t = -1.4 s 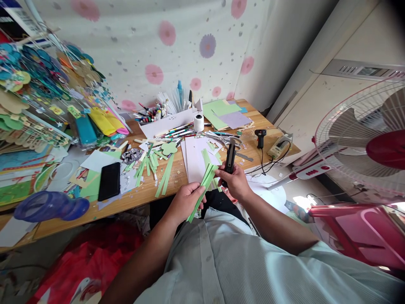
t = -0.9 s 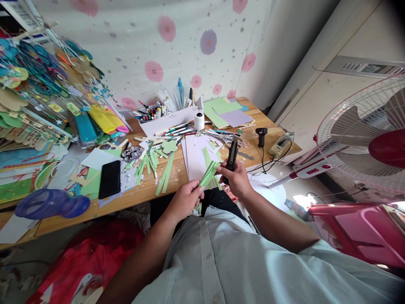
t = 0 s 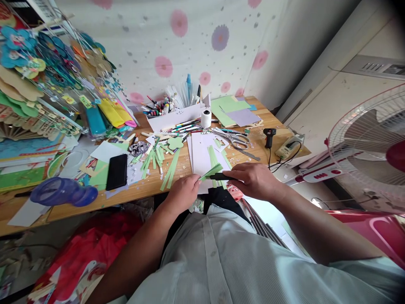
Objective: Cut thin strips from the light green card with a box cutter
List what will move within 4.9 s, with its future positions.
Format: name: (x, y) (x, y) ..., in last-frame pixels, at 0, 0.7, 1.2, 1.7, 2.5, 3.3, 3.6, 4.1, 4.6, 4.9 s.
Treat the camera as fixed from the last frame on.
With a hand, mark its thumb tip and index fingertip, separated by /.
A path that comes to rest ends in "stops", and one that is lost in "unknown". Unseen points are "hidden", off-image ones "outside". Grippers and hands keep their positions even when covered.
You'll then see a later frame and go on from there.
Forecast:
black box cutter: (223, 177) (226, 177) (249, 163) (234, 161) (220, 168) (229, 170) (219, 177) (211, 173) (214, 171) (226, 172)
bundle of light green card strips: (209, 174) (212, 176) (208, 176) (213, 171) (206, 176) (204, 171) (202, 169) (205, 167) stops
left hand: (199, 181)/(202, 185) (200, 183)/(202, 188) (199, 182)/(200, 189) (209, 180)/(207, 188) (211, 176)/(209, 174) (191, 161)/(188, 159) (191, 161)/(190, 159) (192, 163)/(191, 162) (190, 163)/(189, 163) (189, 163)/(186, 163)
right hand: (230, 180)/(222, 174) (232, 181)/(225, 176) (252, 165)/(248, 160) (224, 169)/(225, 172) (210, 178)/(215, 178) (223, 176)/(226, 175) (219, 181)/(215, 172) (214, 179)/(208, 168) (222, 178)/(215, 169) (231, 178)/(225, 169)

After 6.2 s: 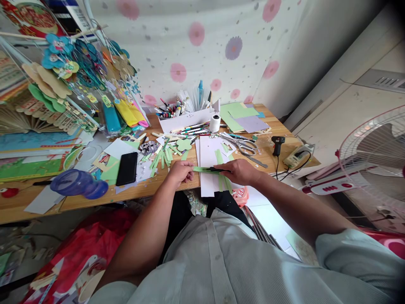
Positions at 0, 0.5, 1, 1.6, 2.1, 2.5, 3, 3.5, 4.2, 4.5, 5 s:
black box cutter: (220, 170) (220, 169) (216, 169) (229, 167) (236, 166) (236, 170) (242, 171) (249, 158) (241, 166) (237, 167) (230, 172)
bundle of light green card strips: (206, 171) (205, 170) (208, 170) (213, 170) (214, 169) (215, 171) (216, 174) (222, 175) (209, 171) (209, 167) (210, 171)
left hand: (198, 167)/(195, 167) (197, 173)/(198, 171) (196, 170)/(198, 169) (194, 169)/(197, 170) (195, 170)/(198, 170) (196, 172)/(200, 171) (196, 173)/(201, 171) (199, 173)/(203, 171) (199, 162)/(191, 155) (208, 164)/(206, 160) (215, 169)/(211, 162)
right hand: (222, 172)/(214, 167) (222, 172)/(214, 167) (221, 171)/(213, 166) (231, 168)/(223, 165) (237, 168)/(228, 165) (240, 171)/(231, 168) (243, 175)/(235, 169) (239, 165)/(243, 168) (228, 177)/(234, 177) (224, 176)/(229, 177) (218, 183)/(224, 182)

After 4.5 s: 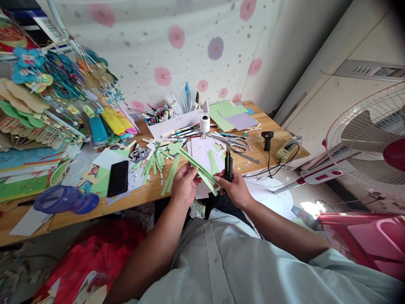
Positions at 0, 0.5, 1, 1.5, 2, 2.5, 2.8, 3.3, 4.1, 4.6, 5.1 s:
black box cutter: (228, 166) (222, 172) (224, 172) (223, 173) (223, 173) (223, 174) (223, 175) (223, 175) (223, 175) (221, 176) hidden
bundle of light green card strips: (200, 170) (202, 173) (203, 174) (203, 174) (203, 174) (203, 174) (203, 176) stops
left hand: (198, 166)/(197, 162) (205, 171)/(202, 164) (204, 173)/(202, 166) (206, 172)/(203, 164) (207, 175)/(205, 166) (208, 175)/(204, 166) (208, 176)/(205, 166) (208, 179)/(207, 167) (210, 180)/(207, 168) (206, 180)/(203, 171) (192, 176)/(187, 168)
right hand: (214, 177)/(221, 177) (210, 185)/(216, 183) (212, 185)/(218, 183) (211, 188)/(217, 183) stops

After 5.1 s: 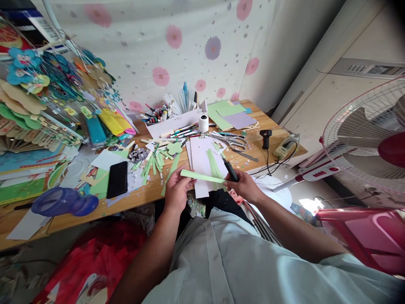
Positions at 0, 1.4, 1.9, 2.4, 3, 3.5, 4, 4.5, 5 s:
black box cutter: hidden (247, 169) (247, 168) (255, 166) (263, 164) (260, 161) (264, 164) (268, 167) (228, 166)
bundle of light green card strips: (202, 177) (220, 169) (220, 169) (228, 162) (235, 158) (233, 156) (235, 158) (237, 159) (239, 162)
long white card strip: (199, 165) (195, 161) (175, 161) (165, 166) stops
few loose light green strips: (214, 165) (214, 165) (214, 165) (215, 167) (215, 165) (210, 167) (202, 164) (197, 165) (203, 165)
left hand: (192, 175)/(186, 167) (204, 193)/(205, 184) (166, 190)/(172, 185) (219, 193)/(222, 178) (211, 190)/(212, 185) (195, 183)/(198, 182) (191, 181)/(191, 172) (188, 182)/(191, 175) (190, 180)/(193, 181)

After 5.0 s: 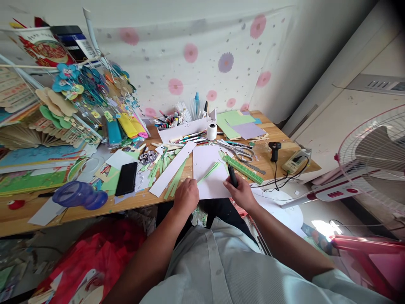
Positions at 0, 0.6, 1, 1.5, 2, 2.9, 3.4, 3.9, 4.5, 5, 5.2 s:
black box cutter: (232, 176) (228, 169) (225, 171) (225, 171) (213, 173) (212, 158) (214, 159) (213, 159) (218, 155) (226, 153) (240, 145)
few loose light green strips: (208, 172) (212, 185) (210, 187) (209, 192) (202, 192) (204, 163) (205, 164) (202, 164) (206, 165) (211, 164) (217, 162)
pair of light green strips: (175, 180) (175, 180) (175, 180) (180, 192) (198, 200) (200, 166) (199, 165) (201, 164) (205, 166) (211, 165) (216, 162)
left hand: (194, 186)/(196, 187) (181, 191)/(181, 189) (167, 190)/(170, 180) (182, 198)/(183, 192) (202, 198)/(202, 197) (211, 169)/(211, 168) (216, 171)/(213, 173) (217, 175)/(206, 179) (218, 177)/(213, 184) (212, 177)/(213, 179) (209, 176)/(209, 180)
right hand: (221, 180)/(226, 183) (213, 178)/(223, 178) (211, 180)/(220, 180) (211, 181)/(219, 179) (202, 186)/(209, 182) (206, 167)/(211, 163) (205, 168)/(210, 164) (202, 169)/(208, 162) (203, 166)/(211, 160) (209, 162)/(217, 157) (220, 155)/(227, 150)

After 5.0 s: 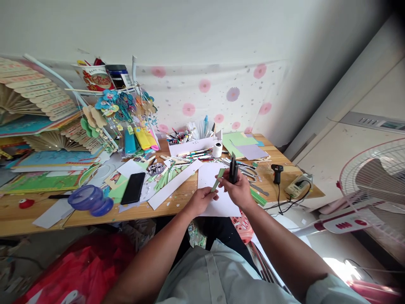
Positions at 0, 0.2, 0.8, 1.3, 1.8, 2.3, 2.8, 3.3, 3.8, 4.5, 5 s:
black box cutter: (233, 171) (246, 164) (262, 178) (266, 193) (266, 190) (235, 187) (252, 186) (254, 207) (252, 211) (255, 214) (255, 214)
bundle of light green card strips: (256, 197) (256, 197) (243, 180) (247, 185) (243, 183) (225, 199) (228, 201) (227, 195) (228, 196) (229, 198) (233, 201)
few loose light green strips: (218, 180) (223, 178) (214, 169) stops
pair of light green strips: (218, 180) (223, 178) (214, 169) stops
left hand: (217, 192)/(218, 195) (215, 191)/(214, 195) (207, 174)/(203, 177) (201, 173)/(200, 173) (213, 178)/(213, 174) (214, 201)/(217, 197) (213, 203)/(220, 198) (214, 199)/(217, 198) (216, 200)/(217, 199) (216, 201)/(218, 199) (220, 202)/(224, 202)
right hand: (217, 177)/(224, 173) (227, 172)/(233, 168) (246, 180)/(251, 181) (259, 199)/(265, 200) (257, 198)/(263, 200) (232, 202)/(236, 197) (245, 193)/(249, 191) (256, 210)/(255, 213) (253, 210)/(252, 214) (258, 215)/(253, 218) (259, 214)/(248, 209)

